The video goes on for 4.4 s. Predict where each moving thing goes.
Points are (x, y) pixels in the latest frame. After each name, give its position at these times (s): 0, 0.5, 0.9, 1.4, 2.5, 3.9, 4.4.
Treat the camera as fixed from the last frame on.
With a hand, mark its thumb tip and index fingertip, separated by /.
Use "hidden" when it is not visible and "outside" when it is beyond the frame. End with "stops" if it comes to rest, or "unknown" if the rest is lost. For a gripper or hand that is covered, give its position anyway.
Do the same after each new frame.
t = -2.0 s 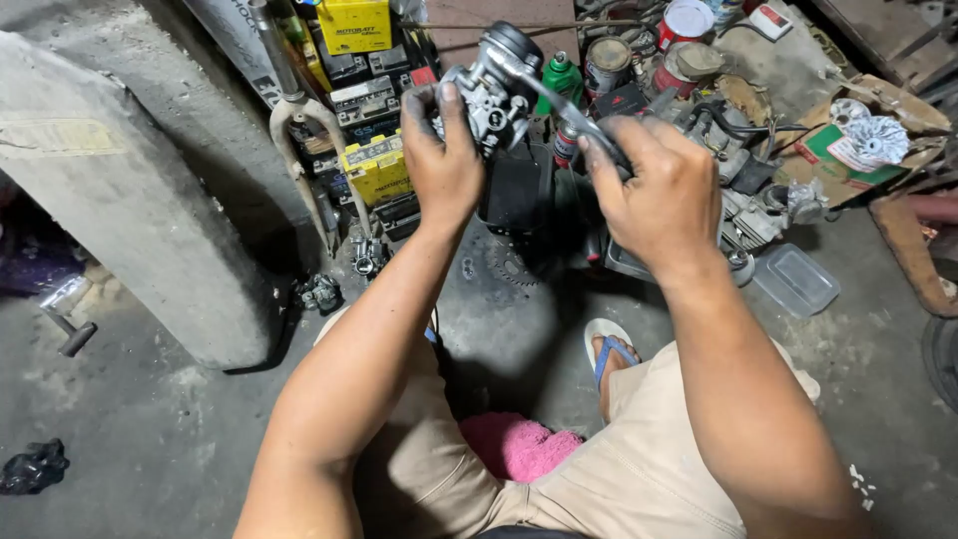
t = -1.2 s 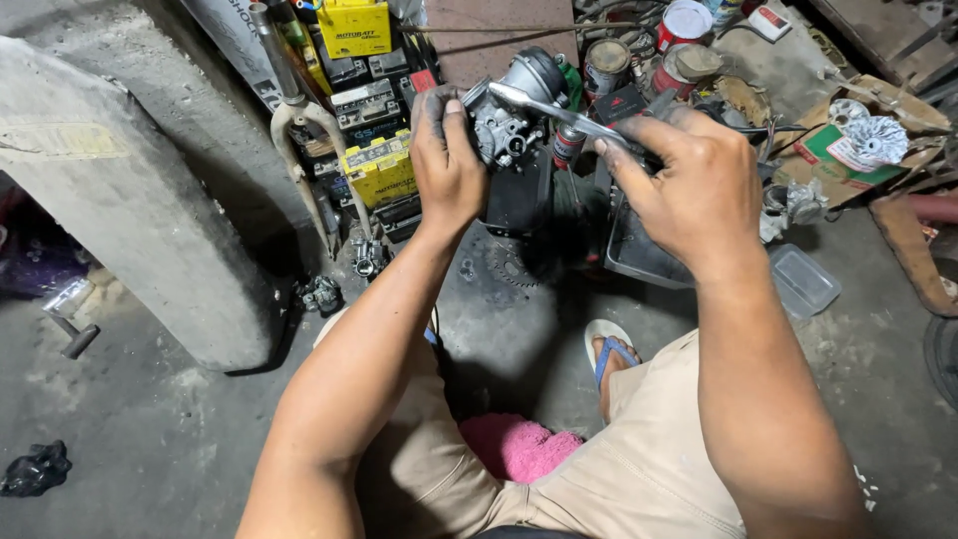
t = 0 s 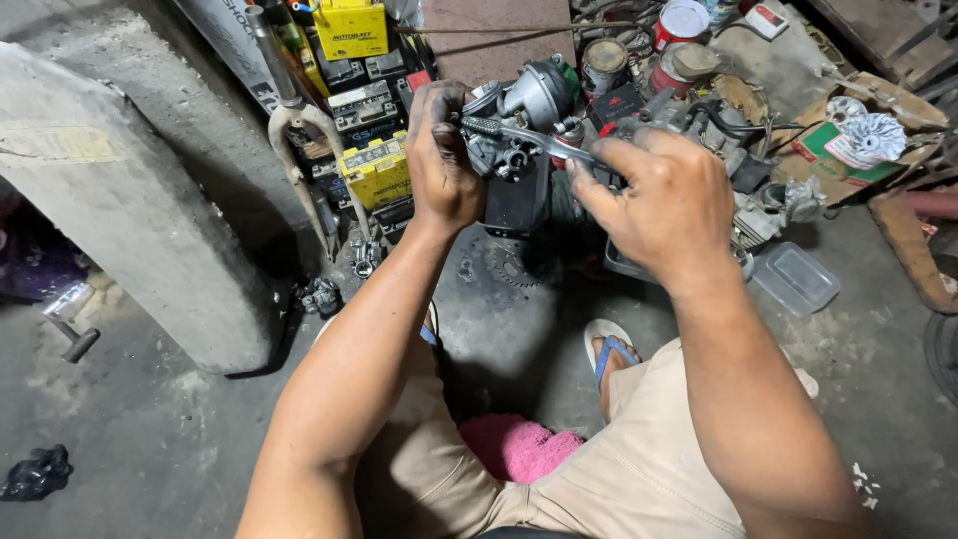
silver metal carburetor: (515, 120) (501, 114) (498, 115) (493, 110) (518, 114) (524, 114) (514, 112)
dark toothbrush-style cleaning brush: (551, 147) (568, 118) (567, 119) (567, 117) (587, 90) (610, 40) (588, 49)
left hand: (439, 142)/(475, 109) (417, 121)/(464, 107) (422, 122)/(468, 112) (417, 114)/(459, 103) (471, 120)/(476, 110) (465, 89)/(475, 101) (509, 126)/(508, 128)
right hand: (576, 172)/(595, 149) (593, 149)/(613, 133) (586, 146)/(602, 142) (584, 146)/(600, 134) (600, 142)/(605, 143) (573, 87)/(587, 111) (553, 112)/(570, 75)

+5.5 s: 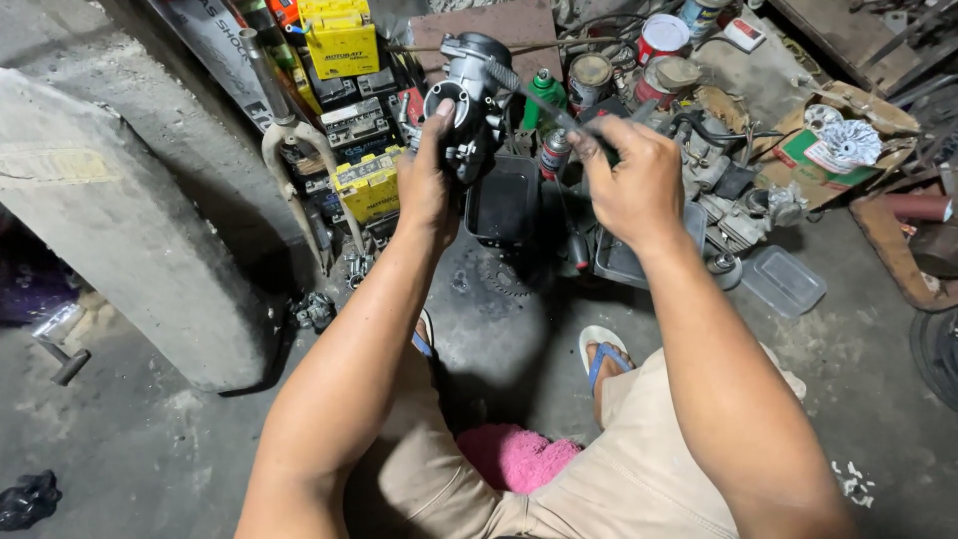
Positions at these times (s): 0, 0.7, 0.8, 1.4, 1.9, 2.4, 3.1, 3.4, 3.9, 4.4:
silver metal carburetor: (469, 102) (488, 103) (491, 102) (484, 108) (491, 111) (502, 116) (516, 132) (520, 130) (518, 131) (512, 127)
dark toothbrush-style cleaning brush: (563, 118) (577, 140) (577, 140) (577, 127) (577, 131) (579, 160) (593, 133) (587, 138) (580, 130) (612, 110)
left hand: (452, 104)/(456, 129) (484, 121)/(432, 128) (488, 120)/(467, 120) (508, 145)/(433, 98) (512, 158)/(439, 87) (527, 169)/(457, 89) (531, 187)/(484, 92) (535, 187)/(484, 92) (531, 189)/(486, 94) (526, 189)/(474, 90)
right hand: (577, 134)/(581, 140) (588, 159)/(582, 154) (587, 157)/(590, 157) (592, 148)/(603, 144) (598, 151)/(601, 146) (594, 174)/(604, 171) (611, 146)/(632, 137) (607, 146)/(629, 150) (598, 151)/(622, 145) (632, 123)/(656, 128)

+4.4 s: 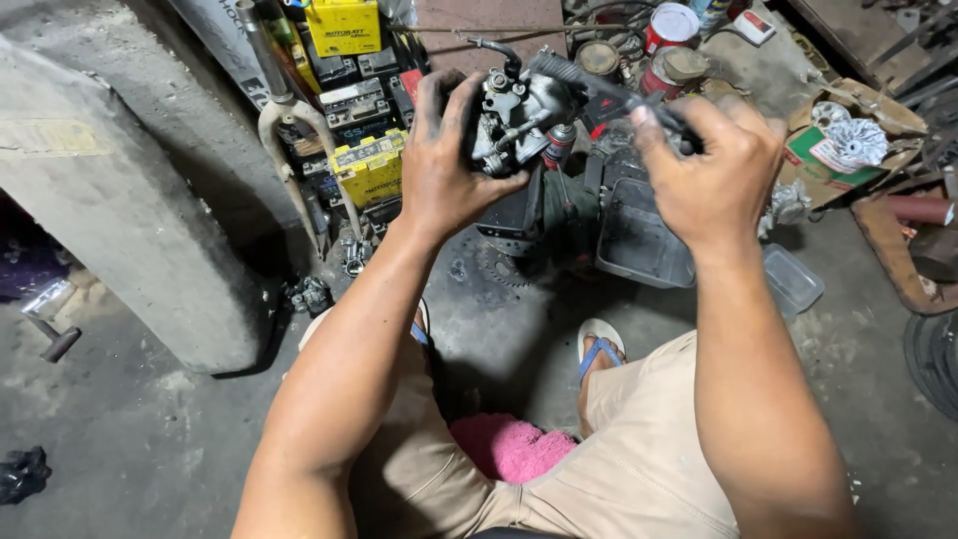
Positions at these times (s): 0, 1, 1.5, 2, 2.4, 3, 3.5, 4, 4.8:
silver metal carburetor: (516, 112) (508, 107) (499, 109) (494, 109) (493, 110) (503, 109) (508, 117) (515, 126) (492, 111)
dark toothbrush-style cleaning brush: (621, 97) (584, 116) (565, 122) (561, 126) (569, 119) (566, 129) stops
left hand: (528, 178)/(479, 72) (520, 165)/(469, 78) (530, 155)/(463, 87) (504, 122)/(473, 127) (526, 142)/(452, 103) (517, 161)/(463, 83) (520, 170)/(472, 92) (530, 179)/(481, 101) (518, 143)/(449, 94)
right hand: (641, 112)/(666, 118) (598, 133)/(614, 135) (586, 154)/(584, 146) (578, 145)/(575, 145) (589, 142)/(587, 138) (581, 150)/(584, 142) (587, 153)/(589, 150) (594, 155)/(594, 151) (582, 148)/(592, 160)

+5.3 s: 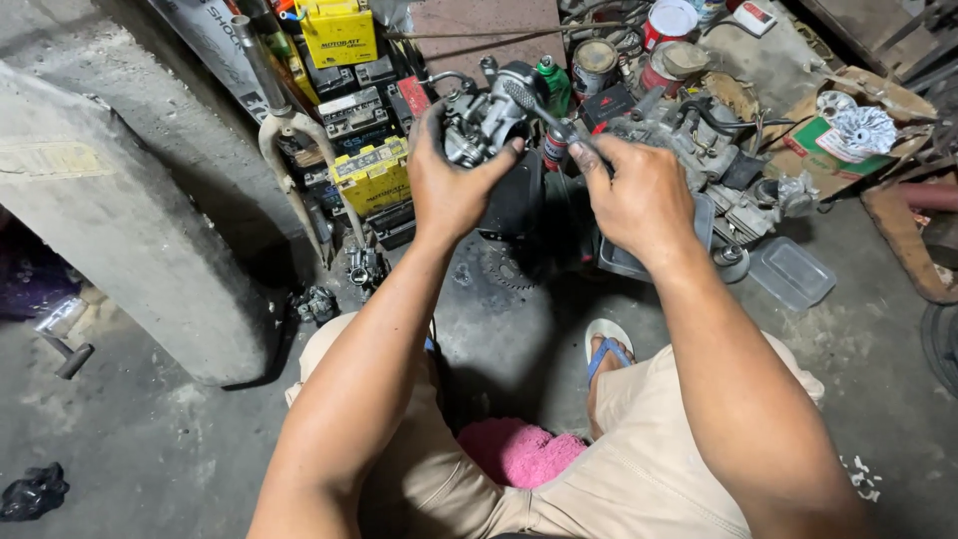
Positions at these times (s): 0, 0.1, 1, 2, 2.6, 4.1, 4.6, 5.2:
silver metal carburetor: (489, 117) (488, 113) (479, 100) (477, 98) (467, 100) (471, 98) (489, 92) (482, 87)
dark toothbrush-style cleaning brush: (566, 130) (565, 128) (557, 127) (559, 115) (547, 137) (522, 148) (540, 134) (535, 129)
left hand: (515, 145)/(447, 103) (516, 142)/(444, 101) (462, 107)/(459, 113) (467, 103)/(469, 119) (447, 91)/(465, 112) (425, 93)/(455, 93) (440, 84)/(479, 88) (435, 81)/(478, 87)
right hand: (578, 149)/(586, 157) (579, 146)/(586, 159) (572, 148)/(575, 147) (576, 136)/(570, 148) (561, 156)/(559, 160) (539, 170)/(540, 169) (554, 158)/(564, 159) (552, 161)/(555, 158)

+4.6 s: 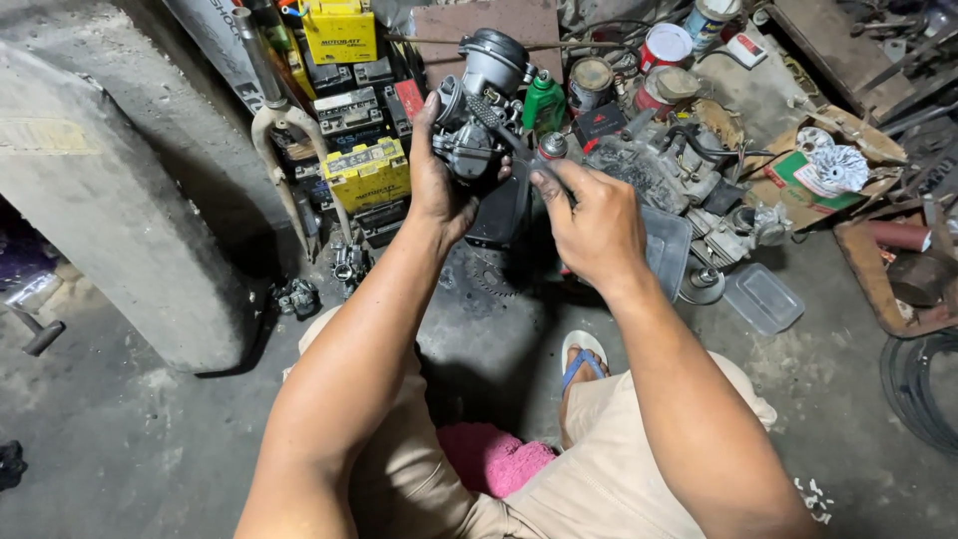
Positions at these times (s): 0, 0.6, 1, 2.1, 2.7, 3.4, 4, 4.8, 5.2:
silver metal carburetor: (479, 108) (473, 103) (471, 101) (451, 112) (459, 117) (464, 124) (454, 120) stops
dark toothbrush-style cleaning brush: (525, 153) (521, 148) (523, 140) (533, 141) (521, 152) (551, 147) stops
left hand: (432, 97)/(470, 103) (427, 94)/(470, 102) (441, 100)/(462, 113) (401, 106)/(449, 109) (409, 110)/(443, 114) (410, 113)/(460, 117) (394, 111)/(468, 123) stops
right hand: (536, 177)/(547, 178) (535, 180)/(538, 176) (538, 169)/(538, 164) (546, 167)/(551, 162) (535, 177)/(541, 168) (558, 166)/(572, 147) stops

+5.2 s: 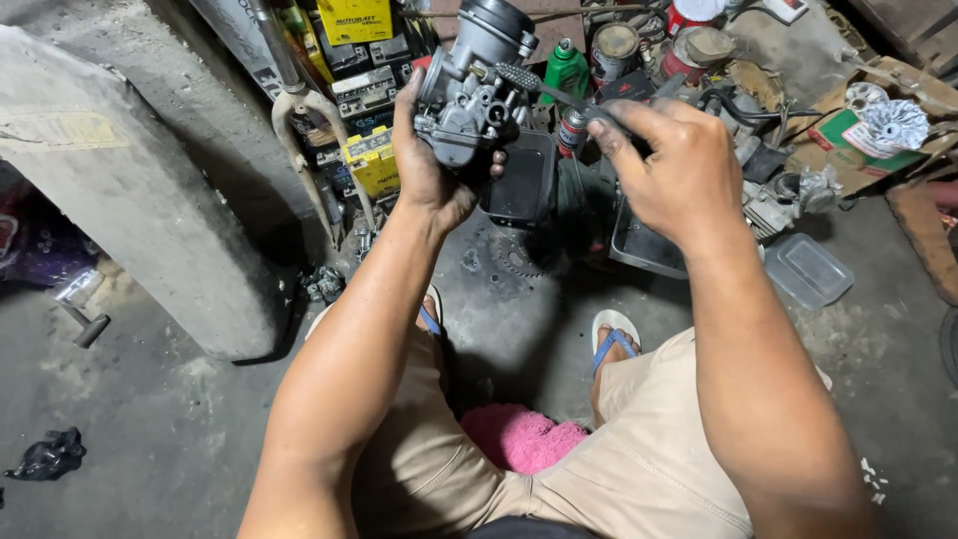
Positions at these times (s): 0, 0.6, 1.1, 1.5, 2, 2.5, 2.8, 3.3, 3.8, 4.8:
silver metal carburetor: (473, 84) (456, 84) (454, 80) (455, 81) (462, 81) (487, 95) (498, 109) (515, 119) (506, 113) (509, 110)
dark toothbrush-style cleaning brush: (581, 105) (615, 89) (588, 94) (587, 89) (587, 89) (596, 92) (610, 98) (608, 111) (600, 113) (553, 122)
left hand: (413, 76)/(493, 92) (389, 88)/(485, 95) (391, 93)/(485, 92) (390, 96)/(485, 94) (400, 90)/(490, 97) (431, 81)/(479, 88) (451, 79)/(479, 88) (476, 91)/(486, 84) (465, 83)/(490, 99) (456, 76)/(490, 86)
right hand: (596, 128)/(608, 107) (631, 106)/(645, 99) (608, 120)/(617, 101) (607, 112)/(612, 92) (609, 109)/(613, 87) (623, 110)/(617, 91) (636, 112)/(639, 97) (633, 121)/(638, 103) (622, 125)/(635, 103) (576, 138)/(588, 118)

